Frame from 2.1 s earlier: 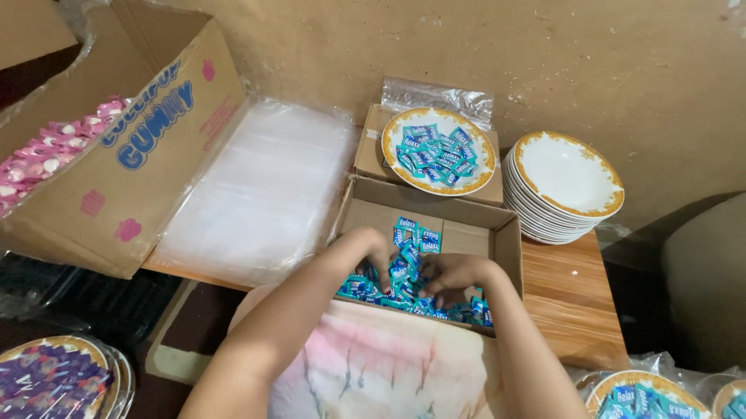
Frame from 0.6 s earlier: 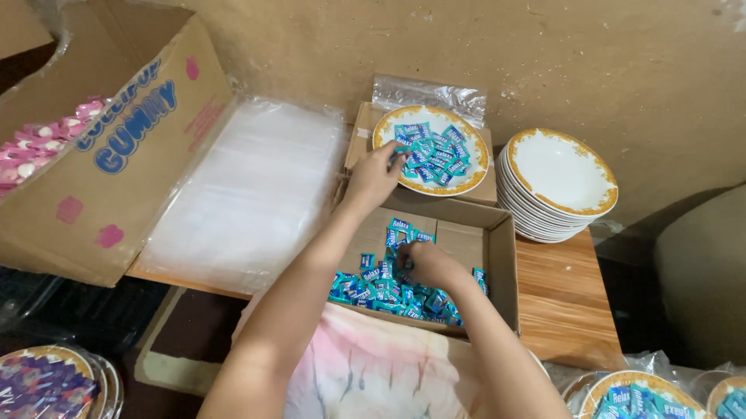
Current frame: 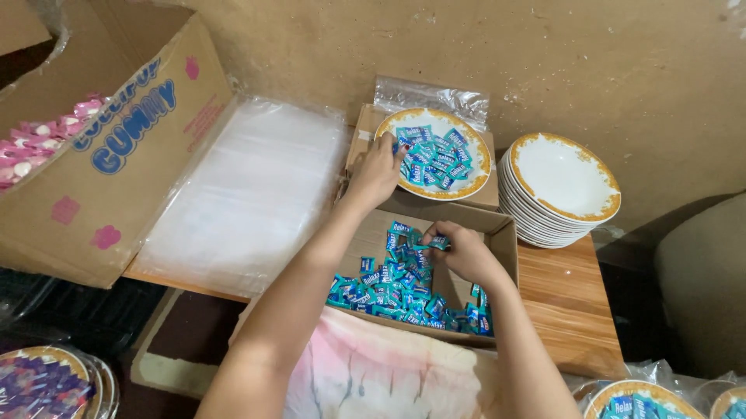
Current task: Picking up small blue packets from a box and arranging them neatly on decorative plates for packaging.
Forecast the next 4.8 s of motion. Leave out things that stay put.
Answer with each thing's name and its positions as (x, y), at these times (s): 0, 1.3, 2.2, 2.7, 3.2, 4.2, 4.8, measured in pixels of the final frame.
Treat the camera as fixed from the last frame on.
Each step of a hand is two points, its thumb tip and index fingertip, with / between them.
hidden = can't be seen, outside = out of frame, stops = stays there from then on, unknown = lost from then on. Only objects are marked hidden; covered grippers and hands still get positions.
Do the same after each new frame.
small blue candy packet: (439, 242) (467, 180) (456, 174) (456, 174) (456, 174) hidden hidden
small bunch of blue candy packets: hidden hidden hidden hidden hidden (394, 226) (382, 179)
heap of blue candy packets: (402, 285) (402, 285) (402, 285) (391, 284) (391, 282) (387, 278) (387, 278)
left hand: (402, 148)/(394, 146) (397, 166)/(396, 146) (352, 266)/(343, 265) (351, 279)/(337, 267) (374, 306)/(379, 275) (392, 234)/(386, 232) (386, 184)/(383, 185)
right hand: (430, 257)/(427, 243) (473, 193)/(475, 171) (469, 294)/(469, 281) (434, 326)/(430, 292) (401, 299)/(399, 262) (441, 252)/(433, 246) (436, 244)/(432, 238)

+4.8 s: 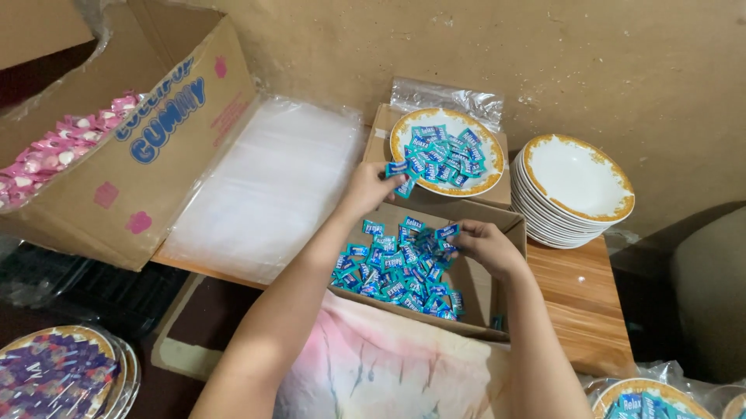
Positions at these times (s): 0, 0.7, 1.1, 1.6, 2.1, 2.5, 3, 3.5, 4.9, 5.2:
small bunch of blue candy packets: (400, 176) (413, 142) (419, 141) (425, 144) (429, 143) hidden hidden hidden hidden hidden
small bunch of blue candy packets: (448, 236) (441, 241) (448, 232) (459, 227) (465, 223) (472, 202) (483, 191) (462, 184) hidden hidden
small blue candy packet: hidden hidden hidden hidden hidden hidden hidden hidden (422, 179) (423, 158)
left hand: (404, 181)/(401, 182) (412, 148)/(410, 150) (407, 150)/(415, 139) (420, 156)/(422, 149) (421, 140)/(423, 141) (402, 147)/(403, 140) (408, 182)/(407, 180) (385, 241)/(386, 228) (413, 178)/(420, 173) (428, 163)/(424, 161)
right hand: (452, 240)/(447, 234) (445, 244)/(438, 239) (454, 233)/(448, 229) (463, 229)/(458, 223) (472, 224)/(467, 219) (477, 201)/(482, 194) (496, 182)/(498, 174) (474, 242)/(469, 227) (445, 282)/(438, 275) (443, 282)/(436, 274)

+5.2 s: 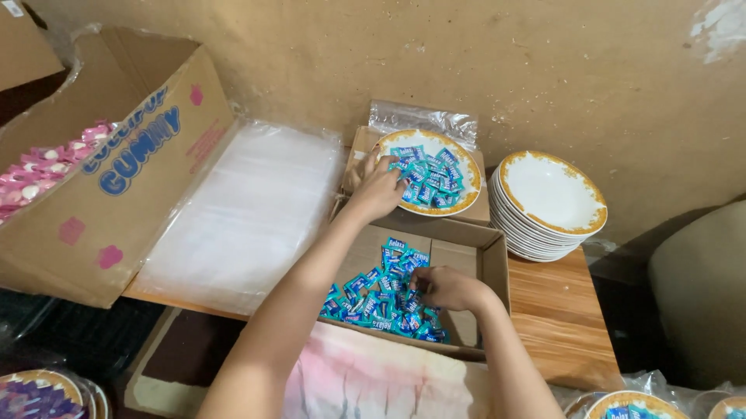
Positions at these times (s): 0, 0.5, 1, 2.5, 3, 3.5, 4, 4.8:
small bunch of blue candy packets: (416, 285) (422, 270) (434, 239) (452, 202) (440, 193) hidden hidden hidden
left hand: (405, 181)/(401, 179) (381, 171)/(377, 162) (420, 224)/(412, 221) (401, 190)/(403, 178) (384, 195)/(391, 188) (402, 184)/(400, 183) (391, 181)/(390, 168) (391, 173)/(399, 146)
right hand: (425, 300)/(417, 292) (427, 264)/(421, 256) (439, 235)/(438, 228) (449, 209)/(449, 195) (443, 199)/(439, 186) (441, 196)/(439, 185) (428, 196)/(424, 185) (404, 203)/(409, 198)

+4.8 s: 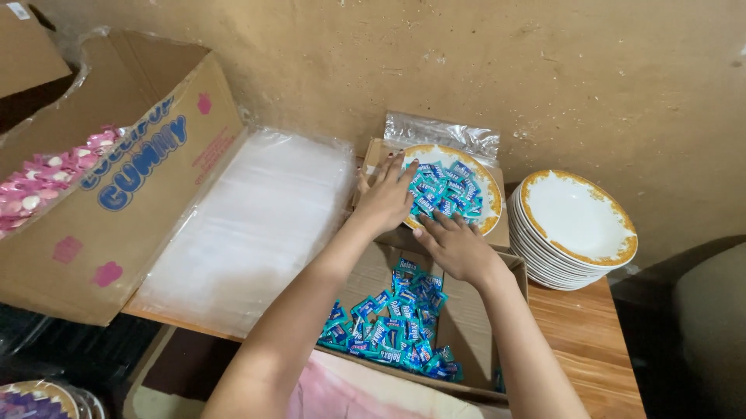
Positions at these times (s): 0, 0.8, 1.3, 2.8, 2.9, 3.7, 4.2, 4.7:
small bunch of blue candy packets: hidden hidden hidden (402, 274) (402, 274) (400, 267) (405, 206) (424, 210)
left hand: (405, 194)/(415, 164) (406, 204)/(414, 182) (426, 220)/(429, 209) (386, 311)/(383, 294) (391, 305)/(381, 294) (397, 286)/(401, 267) (406, 216)/(413, 190) (414, 214)/(424, 200)
right hand: (419, 229)/(423, 221) (438, 219)/(443, 223) (439, 209)/(441, 205) (396, 350)/(406, 328) (410, 329)/(415, 320) (437, 311)/(435, 300) (447, 302)/(442, 294) (457, 295)/(451, 286)

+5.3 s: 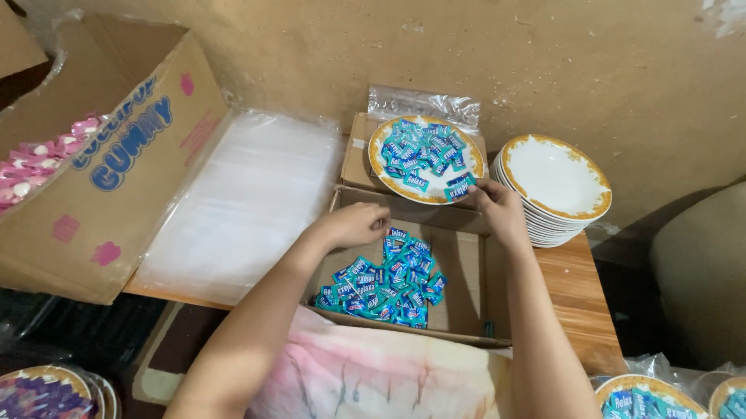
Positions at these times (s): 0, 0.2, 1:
small blue candy packet: (460, 186) (458, 187) (436, 169)
left hand: (384, 230)/(383, 229) (375, 239)/(372, 238) (377, 228)/(376, 212)
right hand: (470, 191)/(468, 185) (471, 189)/(477, 172) (432, 169)/(443, 172)

